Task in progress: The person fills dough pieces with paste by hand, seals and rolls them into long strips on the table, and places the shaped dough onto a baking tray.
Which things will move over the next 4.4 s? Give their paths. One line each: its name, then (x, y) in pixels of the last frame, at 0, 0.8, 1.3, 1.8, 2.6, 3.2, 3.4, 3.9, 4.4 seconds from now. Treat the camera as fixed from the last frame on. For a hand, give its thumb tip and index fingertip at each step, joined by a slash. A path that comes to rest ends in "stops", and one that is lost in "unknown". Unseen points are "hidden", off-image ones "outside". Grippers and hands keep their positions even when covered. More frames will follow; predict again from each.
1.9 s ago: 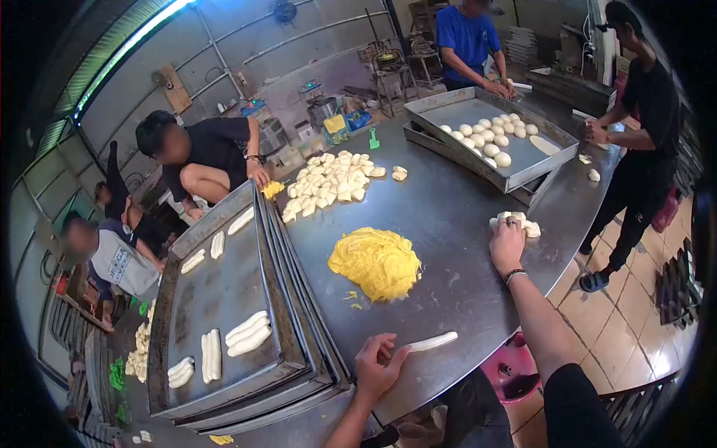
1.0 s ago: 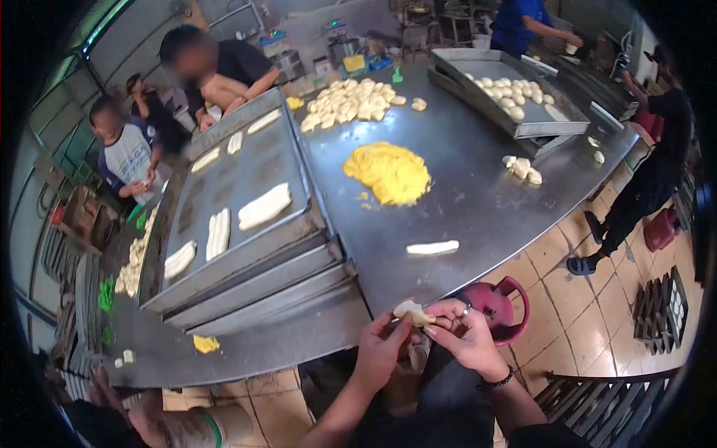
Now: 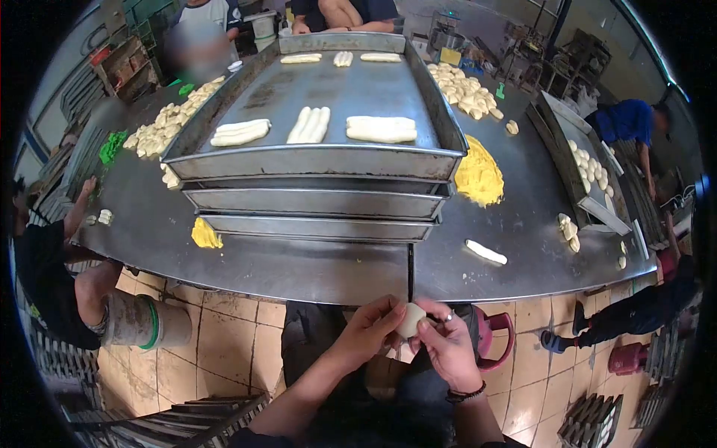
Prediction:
dough piece: (410, 319) (398, 280) (377, 287) (384, 285) (460, 328) (488, 349) (490, 350) (488, 322) (471, 288)
dab of yellow paste: hidden hidden hidden (458, 241) (458, 328) hidden hidden hidden hidden
left hand: (402, 306)/(404, 316) (396, 281)/(402, 283) (373, 287)/(379, 287) (372, 274)/(390, 281) (459, 317)/(463, 322) (484, 353)/(483, 339) (489, 347)/(483, 325) (480, 328)/(477, 307) (464, 283)/(460, 267)
right hand: (422, 322)/(416, 304) (421, 298)/(421, 290) (483, 183)/(483, 174) (468, 243)/(461, 238) (471, 337)/(472, 324) (488, 349)/(485, 339) (488, 346)/(487, 342) (492, 323)/(490, 320) (475, 283)/(481, 279)

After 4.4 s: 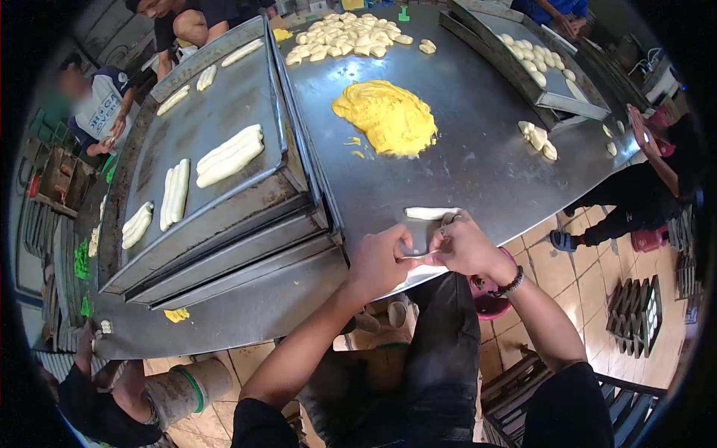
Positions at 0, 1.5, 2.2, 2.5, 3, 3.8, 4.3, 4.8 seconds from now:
dough strip: (431, 213) (431, 213) (431, 213) (431, 213) (434, 209) (420, 234) (412, 241) (413, 242)
dough piece: (423, 269) (418, 263) (415, 261) (414, 259) (411, 257) (431, 252) (431, 252) (413, 254)
left hand: (415, 264)/(404, 248) (405, 258)/(382, 246) (405, 261)/(386, 245) (403, 254)/(383, 243) (398, 250)/(384, 244) (402, 241)/(407, 235) (392, 252)/(392, 237) (394, 265)/(385, 241)
right hand: (430, 258)/(436, 250) (438, 248)/(447, 230) (440, 242)/(447, 229) (443, 239)/(451, 229) (459, 215)/(467, 210) (449, 239)/(451, 227) (446, 238)/(437, 230) (441, 261)/(434, 234)

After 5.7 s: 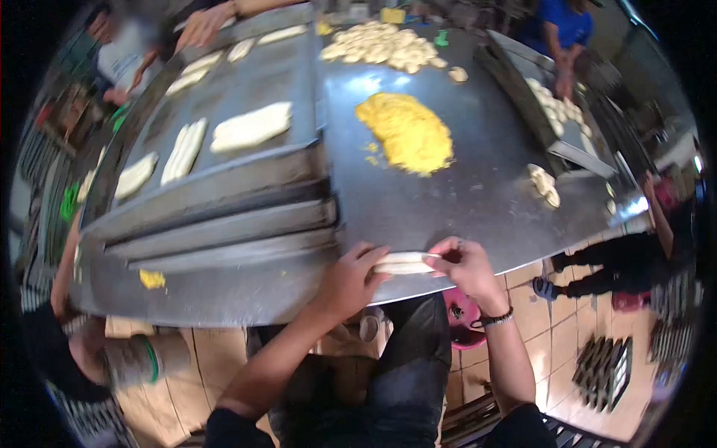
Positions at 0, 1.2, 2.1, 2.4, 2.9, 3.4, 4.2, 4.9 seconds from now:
dough strip: (404, 258) (451, 216) stops
dough piece: (404, 268) (450, 226) stops
dough piece: hidden (545, 224) (350, 340) (338, 345) (346, 335) (343, 299) (299, 277) (328, 279)
dab of yellow paste: hidden hidden hidden hidden hidden hidden (443, 150) (437, 245)
left hand: (388, 276)/(389, 252) (388, 292)/(377, 242) (340, 341)/(352, 335) (327, 348)/(337, 343) (338, 334)/(343, 337) (340, 302)/(345, 301) (295, 278)/(299, 264) (323, 273)/(333, 271)
right hand: (430, 261)/(431, 255) (541, 228)/(541, 231) (363, 341)/(366, 326) (347, 343)/(343, 338) (355, 337)/(351, 329) (356, 321)/(354, 307) (443, 149)/(446, 143) (437, 256)/(430, 246)

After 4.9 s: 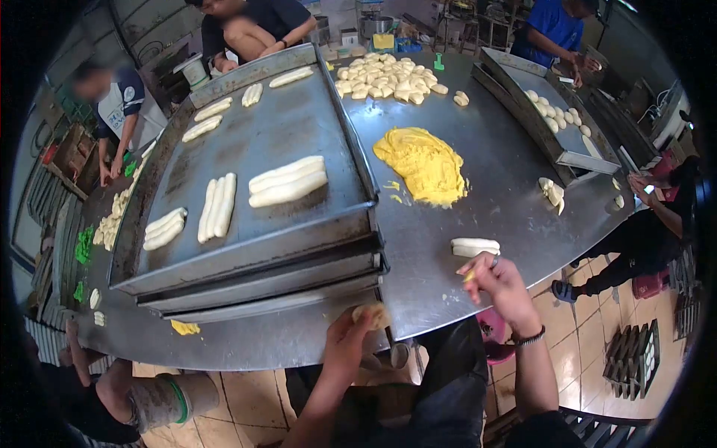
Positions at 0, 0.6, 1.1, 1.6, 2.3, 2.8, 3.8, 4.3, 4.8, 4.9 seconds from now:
dough piece: (371, 317) (459, 331) (453, 338) (438, 352) (465, 341) (458, 308) (465, 301) (457, 302) stops
dab of yellow paste: (469, 274) (472, 332) (453, 339) hidden hidden hidden hidden hidden hidden hidden
left hand: (367, 312)/(374, 309) (459, 327)/(463, 322) (450, 330)/(456, 330) (436, 349)/(439, 344) (463, 338)/(462, 312) (454, 304)/(450, 287) (455, 301)/(439, 293) (445, 296)/(426, 279) (439, 297)/(423, 283) (438, 301)/(423, 289)
right hand: (471, 284)/(463, 277) (483, 334)/(484, 326) (474, 347)/(476, 339) (448, 356)/(446, 346) (471, 338)/(480, 331) (464, 301)/(468, 298) (466, 296)/(477, 279) (467, 294)/(475, 276) (468, 288)/(476, 276) (471, 288)/(478, 276)

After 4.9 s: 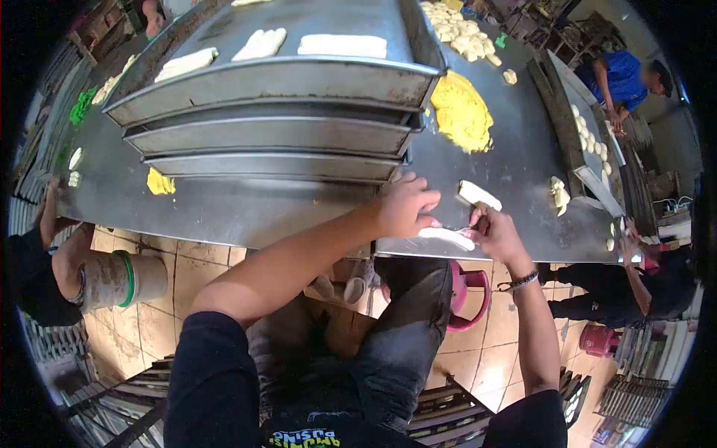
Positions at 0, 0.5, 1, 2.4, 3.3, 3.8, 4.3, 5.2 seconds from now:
dough strip: (481, 193) (481, 193) (480, 193) (452, 209) (455, 213) (454, 210) (427, 183) outside
dough piece: (477, 199) (477, 199) (475, 201) (450, 219) (452, 220) (452, 219) (436, 204) outside
dough piece: (447, 237) (447, 234) (447, 231) (451, 230) (449, 228) (449, 227) (445, 224) outside
left hand: (433, 230)/(424, 212) (436, 223)/(426, 206) (436, 219)/(425, 205) (440, 208)/(437, 196) (441, 236)/(458, 187) (434, 229)/(444, 185) (401, 244)/(395, 190) (242, 207)/(235, 210)
right hand: (465, 233)/(476, 225) (470, 231)/(480, 226) (478, 215)/(490, 219) (481, 219)/(479, 215) (459, 244)/(467, 210) (466, 230)/(473, 216) (484, 177)/(488, 145) outside

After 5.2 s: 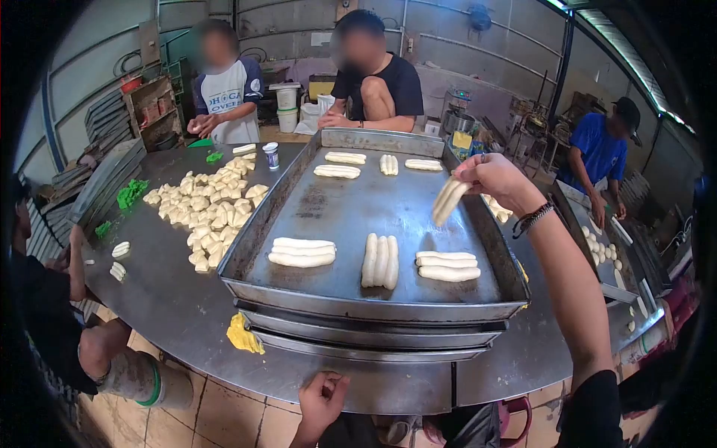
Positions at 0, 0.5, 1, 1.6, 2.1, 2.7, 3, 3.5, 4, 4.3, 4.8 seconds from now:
dough strip: (444, 198) (441, 217) (422, 217) (441, 217) stops
dough piece: (449, 202) (440, 223) (420, 224) (441, 223) stops
dough piece: (454, 205) (440, 229) (418, 230) (441, 229) stops
dough piece: hidden hidden hidden hidden (573, 310) (515, 359) (463, 394) (439, 424) (433, 442) (437, 440) (451, 436)
small clump of dough pieces: (585, 314) (585, 314) (585, 314) (585, 312) (580, 315) (562, 355) (574, 324) (559, 337) stops
left hand: (345, 379)/(338, 381) (344, 381)/(337, 387) (341, 379)/(335, 386) (345, 374)/(337, 381) (349, 379)/(343, 388) (525, 362)/(517, 353) (464, 387)/(460, 380) (430, 424)/(427, 416) (429, 436)/(432, 435) (430, 431)/(433, 438) (448, 423)/(443, 417)
right hand: (456, 174)/(456, 174) (454, 209)/(459, 202) (424, 234)/(426, 231) (587, 315)/(596, 322) (571, 316)/(579, 312) (550, 369)/(553, 348) (543, 351)/(557, 330) (449, 430)/(451, 419) (442, 442)/outside (444, 445)/(441, 435) (463, 436)/(451, 431)

